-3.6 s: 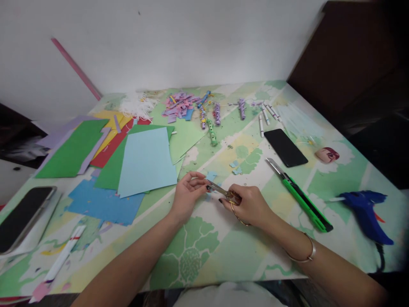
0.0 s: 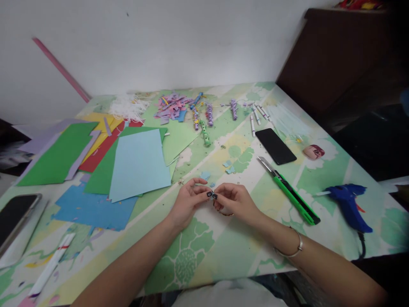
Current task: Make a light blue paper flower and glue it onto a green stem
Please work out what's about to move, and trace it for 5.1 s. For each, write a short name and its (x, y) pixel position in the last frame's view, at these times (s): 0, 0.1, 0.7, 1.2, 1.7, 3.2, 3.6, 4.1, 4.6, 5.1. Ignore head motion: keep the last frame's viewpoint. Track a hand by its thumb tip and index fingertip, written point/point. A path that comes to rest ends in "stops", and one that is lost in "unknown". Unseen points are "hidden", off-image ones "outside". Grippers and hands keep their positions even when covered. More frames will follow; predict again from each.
small light blue paper piece: (212, 194) (212, 194) (215, 192) (214, 191) (214, 194) (216, 194) (214, 192) (229, 174) stops
left hand: (211, 193)/(205, 183) (211, 193)/(204, 183) (213, 193)/(205, 185) (213, 195)/(211, 191) (215, 197)/(210, 189) (213, 194)/(212, 189) (213, 193)/(209, 189) (214, 191)/(208, 187) (217, 193)/(212, 190) (216, 193)/(212, 190)
right hand: (214, 195)/(213, 198) (214, 195)/(214, 197) (217, 192)/(215, 195) (217, 191)/(216, 195) (217, 195)/(218, 198) (220, 192)/(221, 195) (215, 196)/(217, 197) (231, 175)/(232, 178) (235, 173)/(234, 176) (236, 172)/(236, 176)

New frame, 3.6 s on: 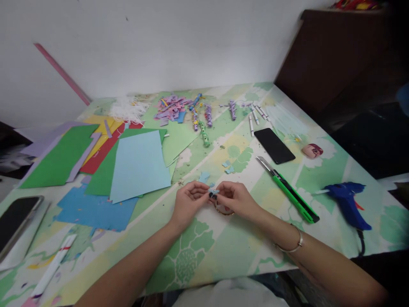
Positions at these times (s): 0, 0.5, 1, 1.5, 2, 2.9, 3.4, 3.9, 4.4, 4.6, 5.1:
small light blue paper piece: (213, 192) (228, 174) (228, 171) (229, 171) (228, 171) (228, 171) (230, 170) (235, 166) (239, 166) stops
small light blue paper piece: (204, 177) (204, 177) (204, 177) (204, 177) (204, 177) (204, 177) (204, 177) (203, 178) (197, 180) (204, 189) (210, 189)
left hand: (213, 193)/(208, 189) (213, 191)/(208, 187) (216, 193)/(212, 190) (215, 193)/(212, 190) (216, 193)/(212, 190) (184, 173)/(184, 172) (188, 175)/(190, 172) (203, 178)/(205, 178) (196, 173)/(196, 172) (205, 182)/(203, 181) (207, 187)/(208, 186)
right hand: (214, 196)/(216, 197) (230, 175)/(231, 178) (234, 173)/(234, 175) (235, 172)/(235, 176) (235, 173)/(236, 175) (235, 171)/(237, 173) (235, 170)/(236, 173) (239, 165)/(241, 168) (222, 182)/(217, 175) (212, 193)/(204, 192) (213, 191)/(216, 189)

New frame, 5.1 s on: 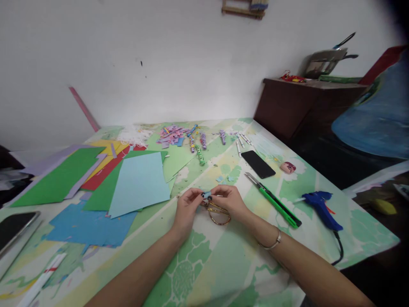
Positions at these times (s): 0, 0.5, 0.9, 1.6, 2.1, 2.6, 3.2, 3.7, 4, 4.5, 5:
small light blue paper piece: (206, 195) (209, 196) (210, 196) (209, 196) (210, 196) (209, 196) (208, 198) (208, 198) (209, 200) (208, 201) (196, 191)
left hand: (204, 194)/(204, 194) (206, 198)/(206, 195) (209, 198)/(208, 198) (208, 198)/(204, 196) (209, 199)/(205, 196) (209, 199)/(205, 195) (206, 202)/(203, 190) (204, 199)/(200, 189) (206, 201)/(214, 192) (206, 200)/(203, 202) (202, 191)/(199, 193)
right hand: (209, 197)/(211, 197) (212, 201)/(217, 199) (212, 201)/(219, 200) (211, 197)/(215, 195) (211, 197)/(214, 194) (210, 197)/(212, 195) (212, 202)/(209, 199) (212, 200)/(211, 197) (215, 205)/(214, 194) (215, 209)/(212, 201) (218, 213)/(218, 210)

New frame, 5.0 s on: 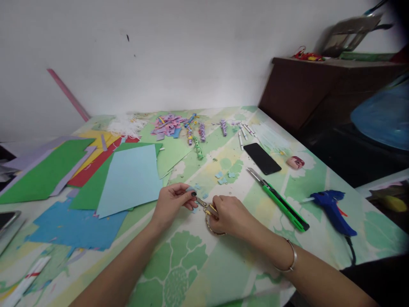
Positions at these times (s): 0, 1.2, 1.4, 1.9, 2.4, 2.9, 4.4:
gold-handled scissors: (209, 209) (213, 201) stops
left hand: (197, 192)/(195, 193) (200, 194)/(201, 202) (200, 193)/(201, 203) (199, 192)/(200, 200) (197, 191)/(198, 196) (198, 192)/(198, 195) (202, 196)/(199, 185)
right hand: (216, 214)/(216, 210) (204, 212)/(215, 207) (205, 209)/(216, 207) (206, 207)/(216, 208) stops

